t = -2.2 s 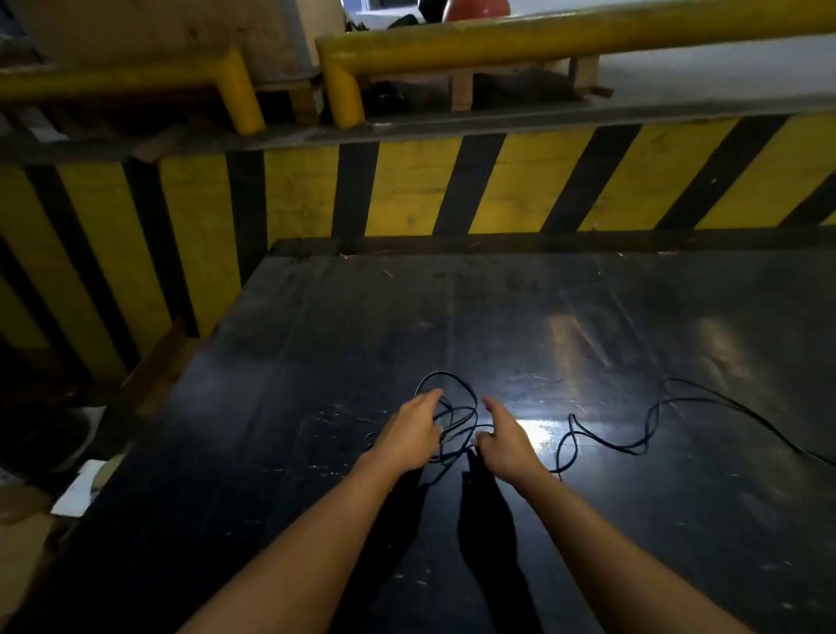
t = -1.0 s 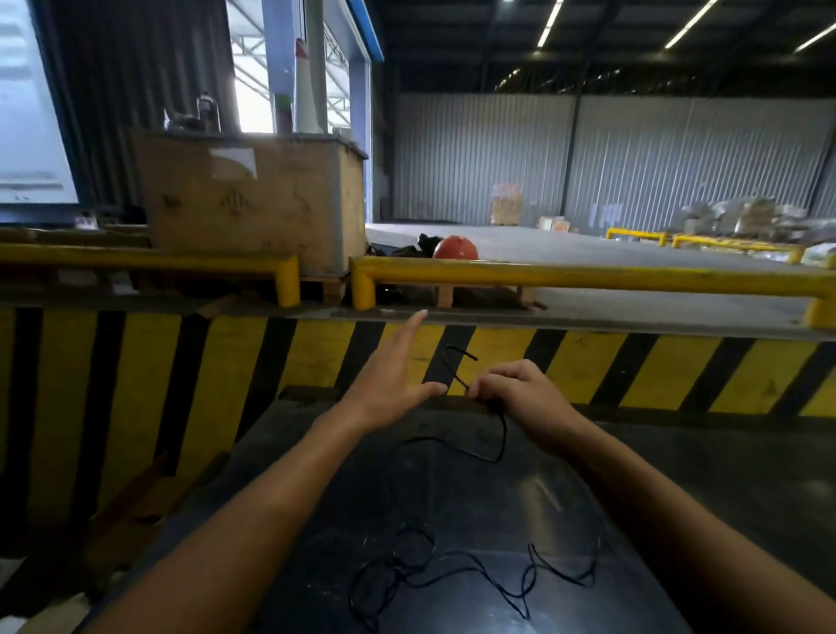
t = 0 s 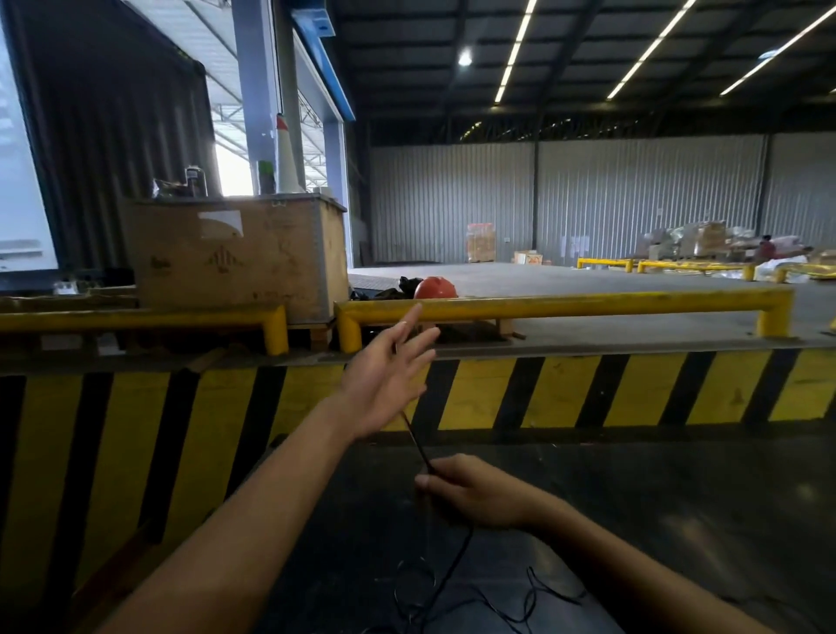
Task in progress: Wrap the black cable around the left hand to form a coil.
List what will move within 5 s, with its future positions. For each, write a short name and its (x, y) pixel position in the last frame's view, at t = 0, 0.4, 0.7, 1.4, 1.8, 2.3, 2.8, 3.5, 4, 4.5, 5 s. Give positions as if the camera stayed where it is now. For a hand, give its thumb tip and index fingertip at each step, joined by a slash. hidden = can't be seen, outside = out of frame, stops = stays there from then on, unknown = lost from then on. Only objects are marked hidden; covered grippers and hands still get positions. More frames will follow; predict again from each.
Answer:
black cable: (457, 556) (540, 556) (486, 537) (508, 528) (463, 552) (431, 373) (402, 464) (402, 451) (368, 392) (423, 354) (402, 463)
left hand: (403, 323)/(427, 303) (422, 414)/(438, 410) (427, 329)/(461, 317) (455, 391)/(492, 394) (417, 367)/(432, 355) (435, 291)/(471, 279) (432, 402)/(469, 413) (433, 397)/(465, 408) (391, 353)/(411, 348) (408, 306)/(444, 295) (435, 413)/(461, 427)
right hand: (416, 473)/(421, 500) (478, 349)/(477, 354) (426, 436)/(416, 447) (487, 384)/(482, 387) (430, 476)/(436, 489) (393, 495)/(395, 517) (467, 380)/(466, 390) (463, 364)/(464, 377) (412, 441)/(415, 457) (389, 470)/(386, 483) (467, 376)/(465, 388)

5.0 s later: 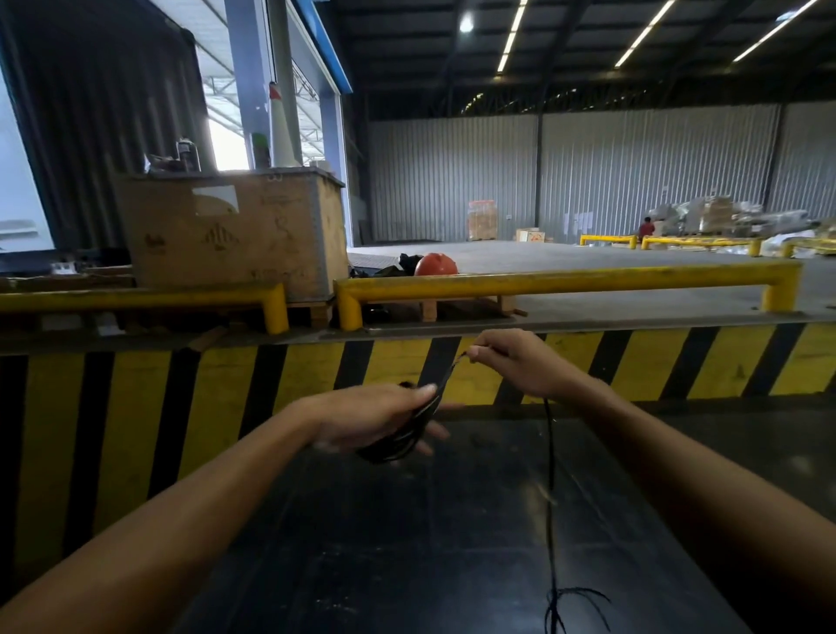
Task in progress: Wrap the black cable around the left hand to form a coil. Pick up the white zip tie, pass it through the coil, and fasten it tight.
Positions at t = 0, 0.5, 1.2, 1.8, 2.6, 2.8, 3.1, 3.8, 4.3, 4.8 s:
black cable: (402, 435) (388, 365) (395, 339) (413, 319) (399, 330) (411, 376) (433, 466) (484, 562) outside outside
white and black zip tie: hidden hidden hidden hidden hidden hidden hidden outside outside (560, 618)
left hand: (435, 385)/(462, 400) (415, 350)/(416, 372) (408, 295)/(429, 290) (401, 266)/(448, 260) (380, 281)/(433, 276) (412, 328)/(440, 348) (448, 378)/(461, 443) (491, 461)/(491, 515) outside (533, 632)/outside
right hand: (468, 348)/(466, 361) (428, 417)/(435, 433) (411, 413)/(412, 429) (412, 417)/(412, 444) (415, 435)/(412, 450) (403, 440)/(402, 444) (436, 414)/(445, 421) (495, 521)/(508, 541) outside (555, 619)/(553, 601)

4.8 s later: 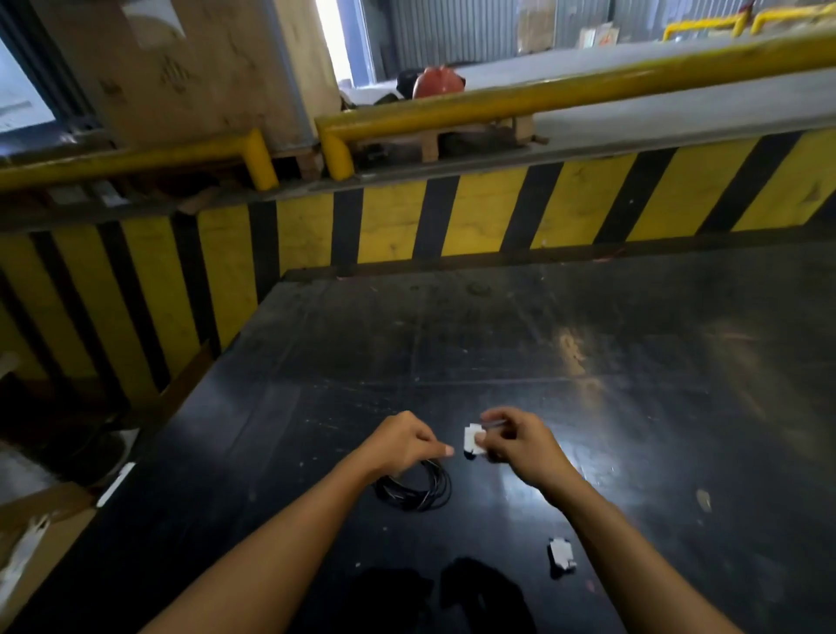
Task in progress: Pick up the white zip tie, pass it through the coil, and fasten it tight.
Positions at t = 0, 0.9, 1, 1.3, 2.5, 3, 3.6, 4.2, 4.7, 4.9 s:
black cable: (414, 484) (449, 385) (453, 383) (456, 384) (453, 340) (439, 334) (437, 341) (447, 345) (452, 404) (456, 412)
white and black zip tie: (474, 439) (485, 328) (486, 325) (517, 292) (466, 284) (440, 280) (442, 285) (458, 295) (452, 359) (457, 364)
left hand: (455, 448)/(439, 462) (478, 342)/(482, 354) (481, 337)/(484, 350) (482, 338)/(484, 353) (462, 269)/(472, 292) (436, 258)/(450, 275) (439, 265)/(450, 283) (446, 278)/(456, 307) (447, 322)/(457, 355) (451, 330)/(464, 363)
right hand: (478, 439)/(481, 425) (491, 337)/(489, 330) (495, 325)/(492, 323) (536, 283)/(527, 289) (478, 286)/(477, 286) (450, 347)/(461, 322) (447, 333)/(444, 314) (467, 301)/(462, 300) (464, 364)/(457, 325) (469, 367)/(464, 341)

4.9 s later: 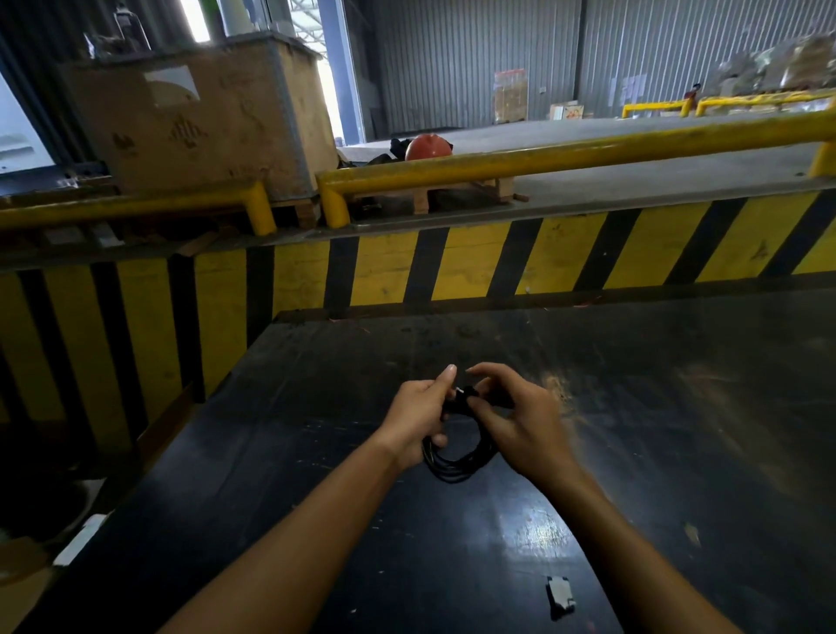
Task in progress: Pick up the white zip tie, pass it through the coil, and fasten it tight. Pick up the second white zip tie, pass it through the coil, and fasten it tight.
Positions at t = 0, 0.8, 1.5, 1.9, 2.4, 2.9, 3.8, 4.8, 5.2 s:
black cable: (458, 442) (457, 532) (459, 513) (479, 475) (476, 454) (480, 439) (483, 380) (501, 393) (503, 393)
white and black zip tie: (461, 395) (486, 524) (487, 517) (513, 486) (511, 464) (513, 455) (511, 415) (504, 444) (510, 441)
white and black zip tie: (560, 593) (560, 593) (517, 465) (499, 418) (494, 400) (523, 366) (529, 372) (519, 333) (517, 333)
left hand: (452, 365)/(464, 396) (461, 515)/(448, 493) (476, 469)/(480, 472) (503, 434)/(501, 444) (494, 405)/(500, 418) (502, 394)/(503, 405) (479, 373)/(483, 360) (496, 374)/(510, 357) (497, 366)/(515, 366)
right hand: (471, 398)/(466, 374) (549, 556)/(559, 540) (525, 464)/(526, 466) (504, 408)/(507, 404) (503, 399)/(499, 401) (522, 376)/(527, 354) (514, 370)/(516, 374) (523, 337)/(520, 353) (521, 337)/(519, 345)

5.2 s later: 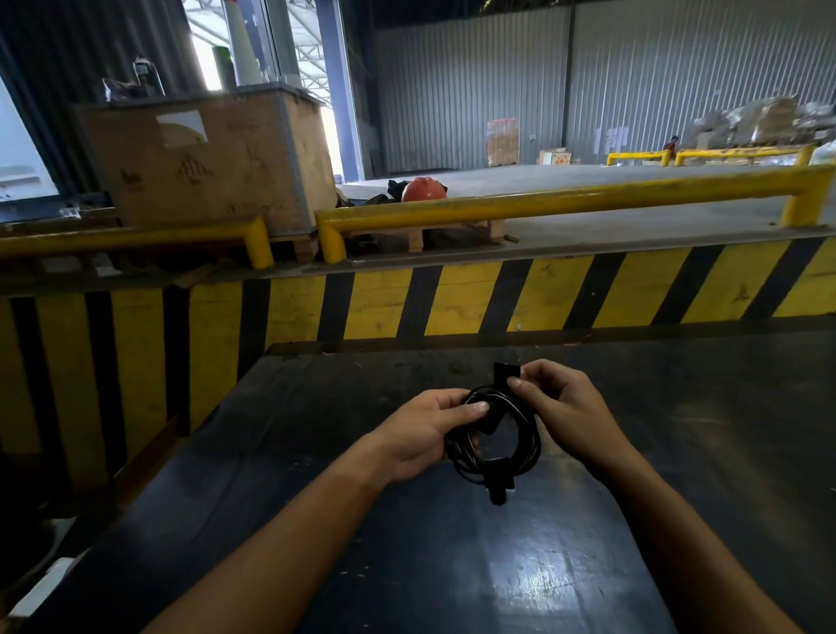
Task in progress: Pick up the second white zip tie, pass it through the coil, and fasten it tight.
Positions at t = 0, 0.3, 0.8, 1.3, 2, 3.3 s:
white and black zip tie: (499, 485) (502, 478) (517, 478) (505, 491) (498, 481) (514, 425)
white and black zip tie: (504, 378) (502, 379) (507, 383) (502, 398) (500, 388) (456, 441)
left hand: (486, 408)/(504, 408) (487, 402)/(502, 387) (487, 409)/(505, 380) (502, 418)/(507, 392) (496, 407)/(503, 390) (481, 449)/(480, 442)
right hand: (510, 379)/(507, 387) (503, 387)/(499, 378) (512, 404)/(505, 383) (506, 419)/(500, 401) (508, 392)/(509, 392) (530, 433)/(526, 452)

